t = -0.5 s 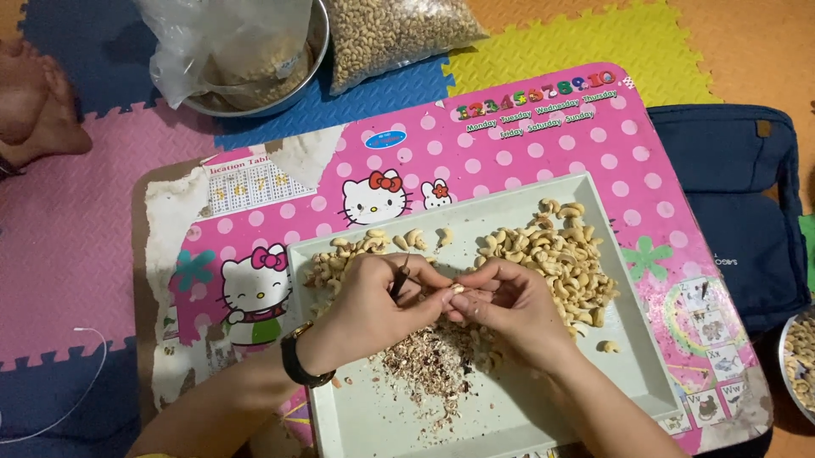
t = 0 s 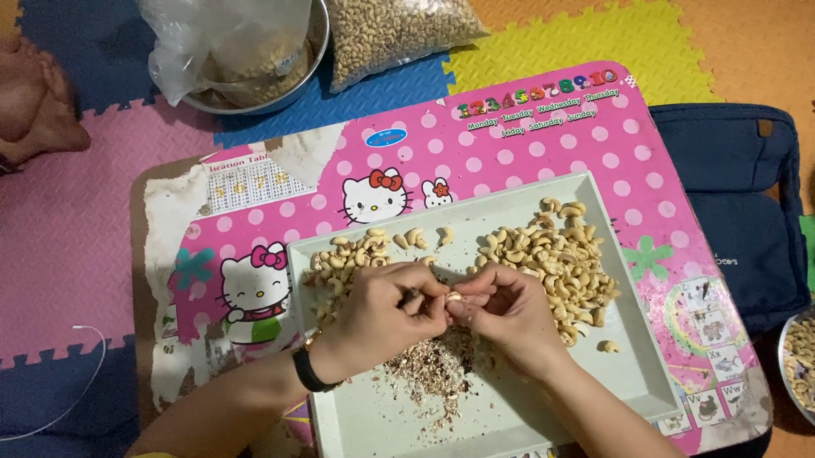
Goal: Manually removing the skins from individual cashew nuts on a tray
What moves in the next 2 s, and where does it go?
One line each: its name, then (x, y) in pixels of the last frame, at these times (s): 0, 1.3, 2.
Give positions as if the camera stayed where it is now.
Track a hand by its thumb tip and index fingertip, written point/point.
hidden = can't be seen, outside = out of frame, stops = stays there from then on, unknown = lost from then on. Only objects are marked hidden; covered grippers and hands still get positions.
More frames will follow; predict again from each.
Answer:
small dark peeling knife: (410, 296) (401, 281) (396, 277)
left hand: (438, 293)/(443, 298) (439, 304)/(437, 302) (432, 309)/(427, 305)

